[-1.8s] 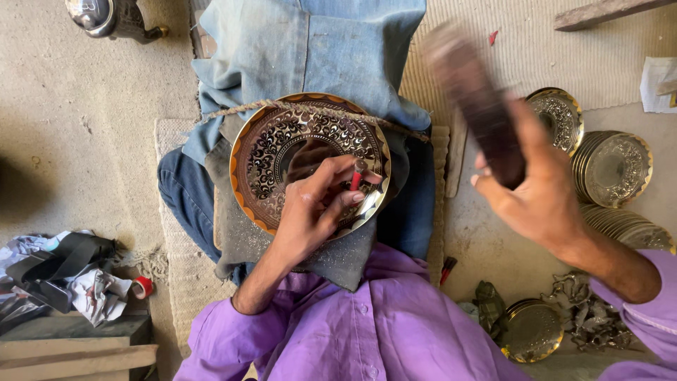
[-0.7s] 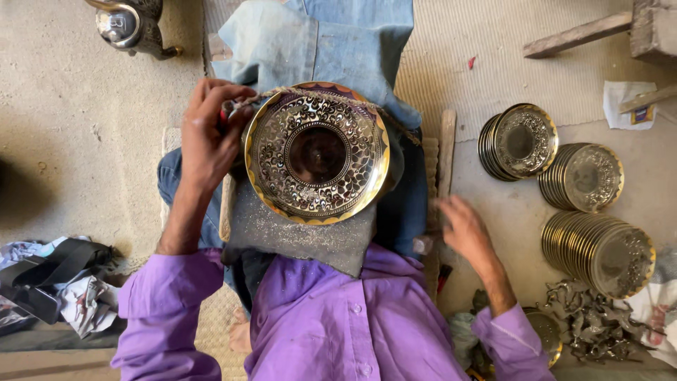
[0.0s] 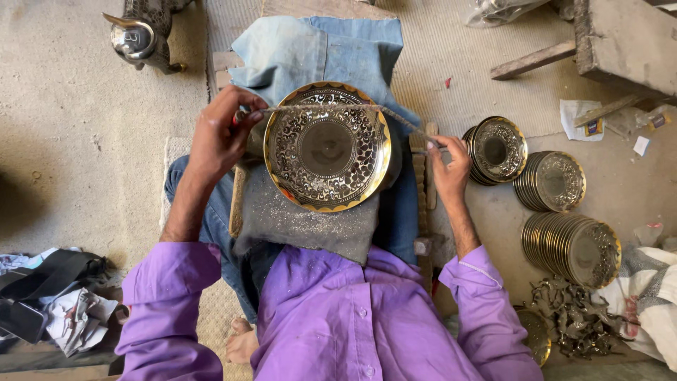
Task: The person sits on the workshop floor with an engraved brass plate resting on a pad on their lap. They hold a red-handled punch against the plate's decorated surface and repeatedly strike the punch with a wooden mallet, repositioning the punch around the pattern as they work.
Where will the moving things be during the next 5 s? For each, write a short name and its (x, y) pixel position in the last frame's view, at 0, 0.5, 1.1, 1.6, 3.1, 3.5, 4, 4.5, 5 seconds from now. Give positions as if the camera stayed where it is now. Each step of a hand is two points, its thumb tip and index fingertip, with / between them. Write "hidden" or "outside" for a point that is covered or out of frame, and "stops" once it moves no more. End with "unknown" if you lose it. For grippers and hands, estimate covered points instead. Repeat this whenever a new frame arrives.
red-handled punch: (239, 114) (226, 132) (262, 118) (342, 159) (367, 174) stops
dark wooden mallet: (425, 247) (425, 247) (425, 247) (421, 238) (426, 162) (433, 149) (415, 150) (416, 153) (426, 151)
twisted rope: (341, 107) (328, 113) (337, 124) stops
left hand: (268, 105)/(265, 97) (253, 117)/(247, 108) (286, 120)/(276, 104) (337, 172)/(349, 144) (362, 188)/(373, 156) stops
right hand: (414, 116)/(420, 105) (404, 141)/(409, 124) (396, 154)/(398, 124) (429, 243)/(418, 215) (424, 208)/(439, 161) (437, 191)/(459, 145) (433, 197)/(431, 146) (438, 198)/(427, 152) (437, 197)/(440, 143)

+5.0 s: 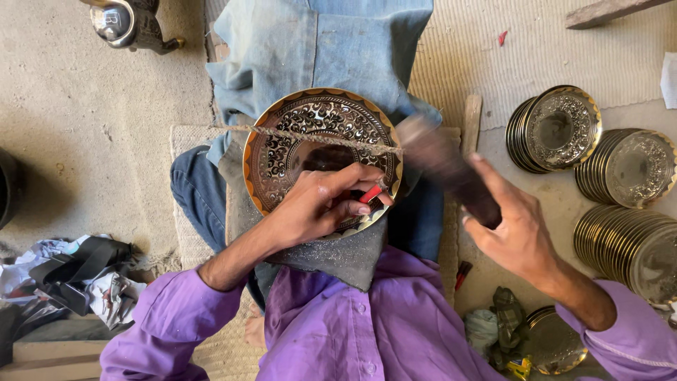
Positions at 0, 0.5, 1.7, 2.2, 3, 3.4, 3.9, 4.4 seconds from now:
red-handled punch: (371, 194) (370, 194) (349, 191) (347, 190) (349, 188) (348, 188) (346, 184) (322, 177)
dark wooden mallet: (451, 171) (446, 191) (428, 173) (417, 176) (410, 166) (416, 171) (422, 142) (424, 166)
left hand: (368, 210)/(382, 174) (367, 209)/(379, 175) (345, 206)/(351, 174) (344, 204)/(349, 172) (339, 205)/(351, 173) (337, 203)/(352, 171) (346, 200)/(348, 168) (336, 186)/(316, 158)
right hand: (466, 214)/(474, 153) (474, 212)/(468, 159) (451, 190)/(437, 143) (445, 202)/(423, 137) (447, 197)/(421, 137) (446, 196)/(424, 135) (443, 196)/(445, 121) (425, 203)/(450, 155)

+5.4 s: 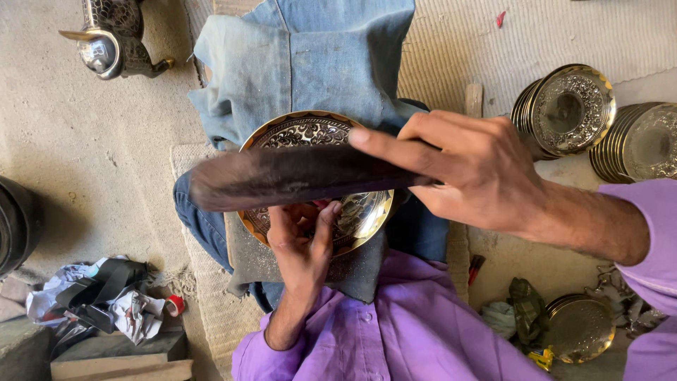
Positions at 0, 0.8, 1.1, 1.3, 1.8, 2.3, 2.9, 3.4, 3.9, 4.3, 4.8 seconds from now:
red-handled punch: (320, 204) (323, 202) (322, 198) (322, 198) (325, 203) (323, 199) (319, 197) (331, 182) (379, 207) stops
dark wooden mallet: (333, 173) (407, 159) (357, 142) (357, 142) (409, 162) (358, 142) (348, 143) (472, 173) (509, 198) (595, 232) (504, 172)
left hand: (330, 207)/(308, 194) (333, 206)/(311, 191) (334, 207)/(313, 190) (335, 207)/(314, 190) (334, 207)/(316, 197) (333, 208)/(317, 192) (331, 204)/(310, 186) (340, 200)/(328, 164) (376, 224)/(395, 192) (377, 227)/(399, 196) (376, 225)/(394, 201)
right hand: (416, 175)/(358, 135) (442, 173)/(351, 125) (441, 173)/(357, 119) (443, 170)/(365, 120) (448, 171)/(362, 127) (445, 172)/(361, 124) (429, 158)/(349, 129) (416, 207)/(440, 186) (465, 233)/(498, 200) (501, 236)/(590, 214) (478, 219)/(497, 178)

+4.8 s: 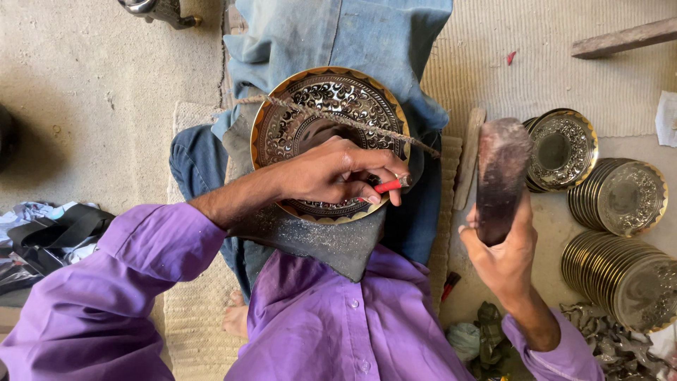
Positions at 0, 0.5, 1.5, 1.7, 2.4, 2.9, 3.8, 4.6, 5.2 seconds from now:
red-handled punch: (388, 186) (387, 186) (385, 176) (386, 178) (375, 171) (374, 173) (376, 172) (377, 170) (372, 165)
dark wooden mallet: (501, 182) (446, 183) (471, 173) (562, 168) (431, 162) (425, 157) (432, 155) (438, 153) (513, 119)
left hand: (380, 204)/(403, 181) (373, 199)/(412, 177) (377, 197)/(400, 174) (379, 196)/(400, 166) (365, 186)/(386, 158) (369, 190)/(386, 160) (366, 189)/(385, 162) (372, 189)/(388, 156) (367, 179)/(379, 150)
right hand: (469, 224)/(495, 186) (467, 218)/(491, 174) (472, 212)/(502, 165) (475, 204)/(522, 170) (463, 193)/(473, 145) (456, 189)/(452, 134) (459, 188)/(465, 126) (468, 187)/(471, 128) (471, 174)/(525, 110)

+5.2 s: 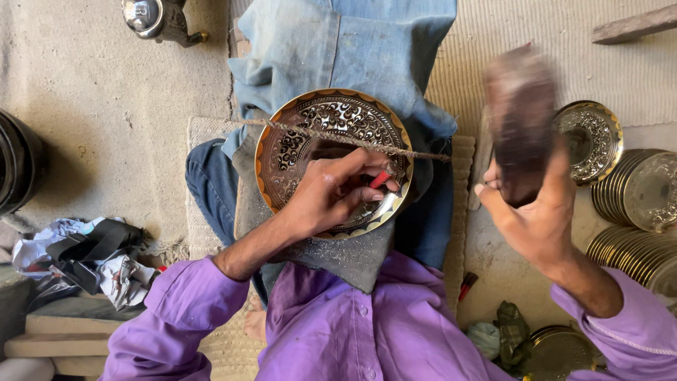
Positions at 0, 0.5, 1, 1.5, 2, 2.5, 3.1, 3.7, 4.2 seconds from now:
red-handled punch: (380, 179) (370, 171) (355, 172) stops
dark wooden mallet: (523, 127) (434, 152) (439, 162) (423, 143) (413, 144) (423, 129) (427, 121) (427, 127) (443, 148)
left hand: (375, 193)/(386, 164) (371, 188)/(376, 159) (363, 184)/(355, 157) (360, 187)/(354, 163) (363, 188)/(361, 165) (363, 186)/(362, 159) (362, 187)/(362, 161) (363, 184)/(364, 157) (363, 181)/(359, 157)
right hand: (481, 184)/(536, 118) (468, 195)/(459, 130) (471, 195)/(447, 139) (472, 176)/(457, 120) (471, 184)/(431, 124) (473, 178)/(429, 124) (475, 174)/(438, 118) (481, 168)/(436, 122) (480, 165)/(439, 110)

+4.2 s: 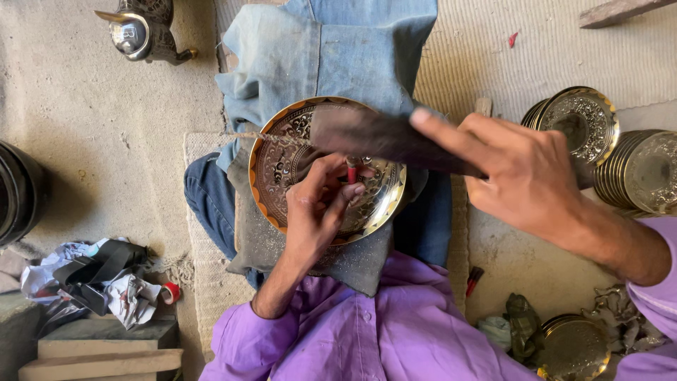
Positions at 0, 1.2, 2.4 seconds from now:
red-handled punch: (351, 174) (407, 203) (408, 207)
dark wooden mallet: (434, 146) (531, 226) (532, 210)
left hand: (358, 184)/(352, 161) (392, 208)/(426, 198) (394, 218)/(431, 204)
right hand: (472, 161)/(426, 110) (481, 258)/(532, 230) (503, 248)/(533, 208)

